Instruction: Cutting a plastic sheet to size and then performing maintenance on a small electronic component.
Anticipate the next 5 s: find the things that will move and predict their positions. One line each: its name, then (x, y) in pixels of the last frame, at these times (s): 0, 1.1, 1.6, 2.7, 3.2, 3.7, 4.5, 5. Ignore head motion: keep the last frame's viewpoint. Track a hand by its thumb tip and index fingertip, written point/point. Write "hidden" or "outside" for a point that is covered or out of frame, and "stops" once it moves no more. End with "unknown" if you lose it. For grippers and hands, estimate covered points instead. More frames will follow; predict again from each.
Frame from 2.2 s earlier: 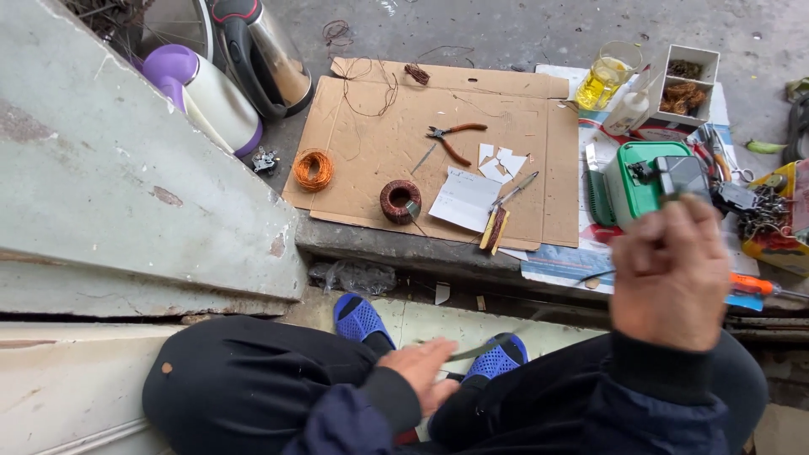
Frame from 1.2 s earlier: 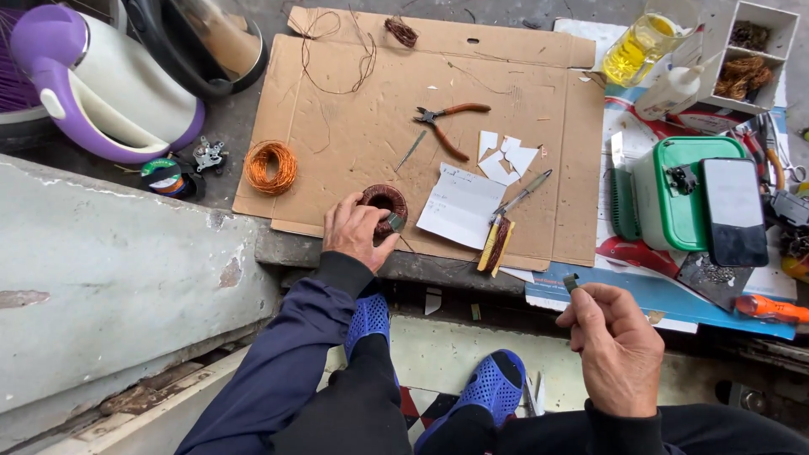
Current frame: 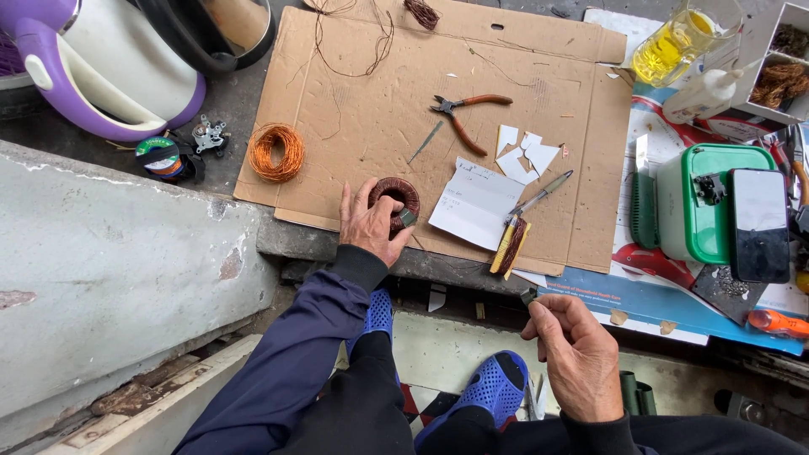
copper-wound toroidal coil: (394, 205) (384, 229) (378, 230) (381, 231) (377, 232) (379, 234) (386, 228) (386, 228)
dark green plastic strip: (530, 297) (388, 221) (389, 220) (390, 229) (383, 228) (381, 227) (395, 236) (397, 236)
left hand: (407, 227)/(397, 209) (390, 238)/(386, 227) (381, 230)/(383, 223) (379, 231)/(383, 225) (380, 232)/(384, 224) (381, 234)/(385, 226) (404, 245)/(388, 226) (405, 252)/(391, 227)
right hand: (538, 313)/(531, 307) (397, 223)/(404, 229) (394, 221)/(403, 226) (398, 225)/(409, 235) (382, 221)/(391, 231) (383, 224)/(395, 237) (397, 228)/(412, 245) (403, 231)/(416, 248)

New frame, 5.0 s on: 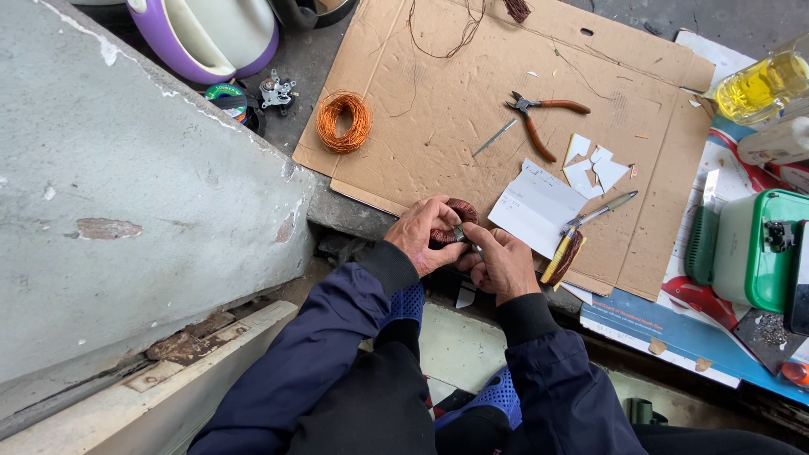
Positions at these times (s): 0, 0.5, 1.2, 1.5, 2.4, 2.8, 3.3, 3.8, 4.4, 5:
copper-wound toroidal coil: (454, 222) (451, 218) (442, 207) (438, 206) (463, 265) (464, 264) (461, 246) (454, 245) stops
dark green plastic strip: (460, 233) (459, 220) (449, 207) (445, 204) (474, 255) (477, 256) (470, 244) (467, 253) stops
left hand: (464, 250)/(454, 221) (459, 229)/(450, 212) (441, 205)/(434, 195) (435, 200)/(428, 192) (458, 254)/(449, 242) (464, 255)/(454, 244) (463, 246)/(450, 232) (466, 261)/(455, 244) (469, 261)/(458, 245) (464, 258)/(456, 239)
right hand: (469, 228)/(478, 248) (471, 222)/(472, 243) (462, 228)/(457, 242) (458, 224)/(452, 232) (492, 294)/(495, 272) (484, 285)/(490, 275) (494, 264)/(481, 254) (483, 244)/(478, 242) (479, 236)/(469, 234) (487, 238)/(488, 233)

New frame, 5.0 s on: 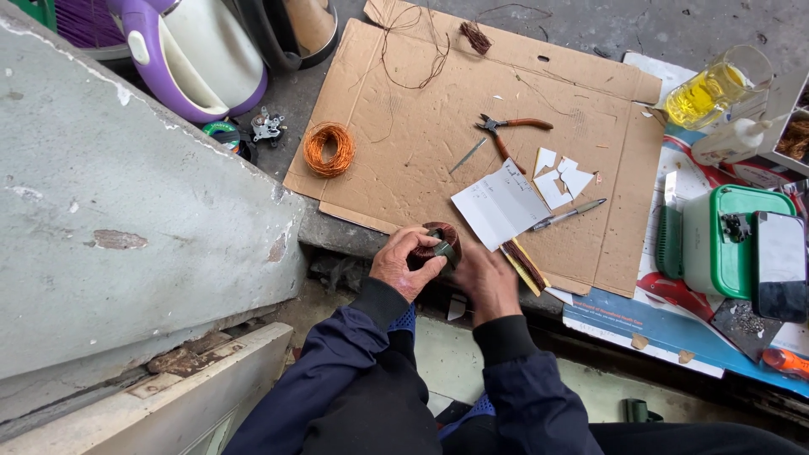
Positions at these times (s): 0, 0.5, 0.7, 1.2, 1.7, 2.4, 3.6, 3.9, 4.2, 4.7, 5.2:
dark green plastic strip: (446, 250) (445, 251) (445, 252) (447, 252) (445, 253) (455, 248) (450, 246) (450, 246) (442, 233) (445, 243) (446, 245)
right hand: (465, 239)/(469, 236) (434, 228)/(438, 229) (431, 225)/(441, 226) (437, 222)/(434, 200) (429, 217)/(419, 196) (465, 204)/(462, 198) (462, 252)/(465, 223) (466, 236)/(464, 233) (446, 210)/(447, 212) (445, 264)/(456, 242) (451, 266)/(460, 245)

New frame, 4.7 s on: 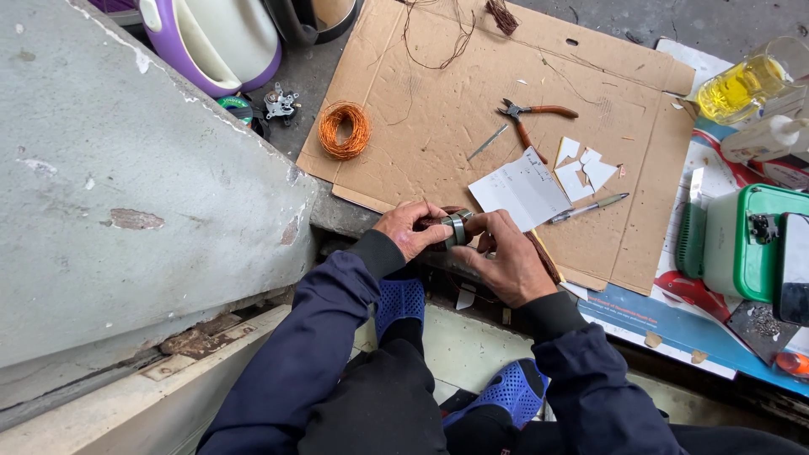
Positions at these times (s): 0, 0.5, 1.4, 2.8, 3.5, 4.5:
right hand: (457, 249)/(470, 228) (463, 251)/(473, 230) (455, 175)/(451, 164) (478, 230)/(474, 214) (462, 228)/(467, 205) (469, 237)/(477, 208)

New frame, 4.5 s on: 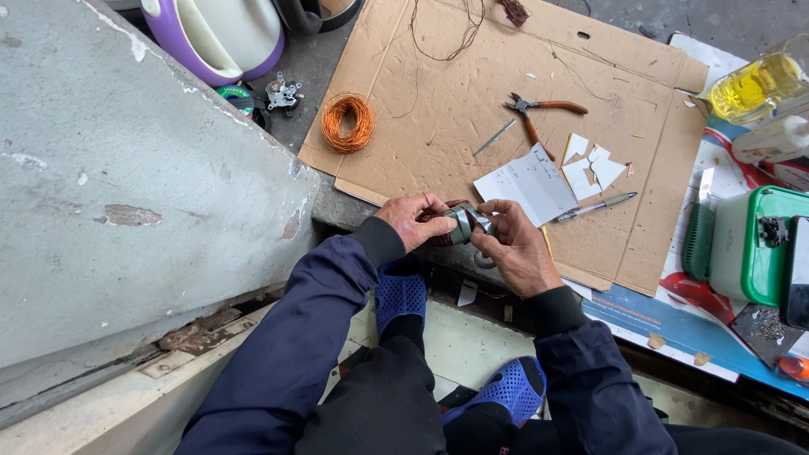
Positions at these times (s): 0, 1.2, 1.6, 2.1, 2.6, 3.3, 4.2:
dark green plastic strip: (470, 220) (463, 213) (457, 206) (452, 199) (469, 211) (471, 210) (466, 216)
right hand: (474, 238)/(482, 209) (478, 208)/(472, 189) (466, 187)/(452, 176) (465, 177)/(454, 165) (473, 229)/(478, 197) (477, 231)/(481, 194) (468, 223)/(474, 194)

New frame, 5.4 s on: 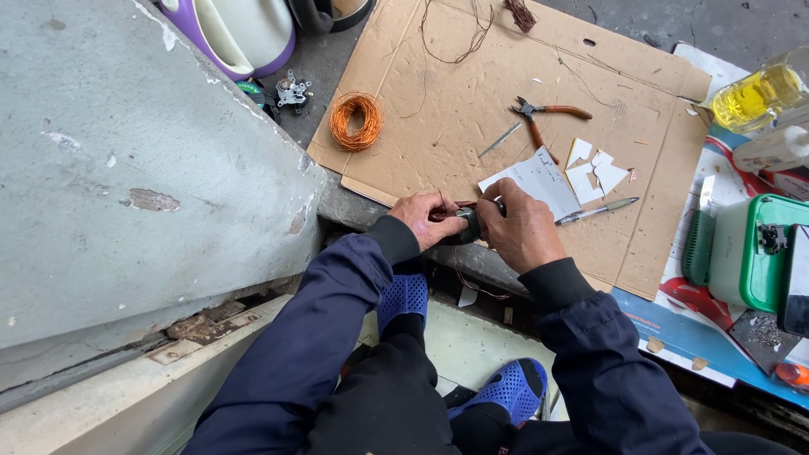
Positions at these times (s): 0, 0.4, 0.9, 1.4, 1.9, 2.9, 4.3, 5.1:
right hand: (484, 201)/(487, 204) (481, 205)/(481, 207) (473, 220)/(477, 208) (475, 213)/(477, 208) (471, 207)/(472, 201) (470, 194)/(471, 191) (496, 216)/(487, 203) (480, 254)/(479, 237)

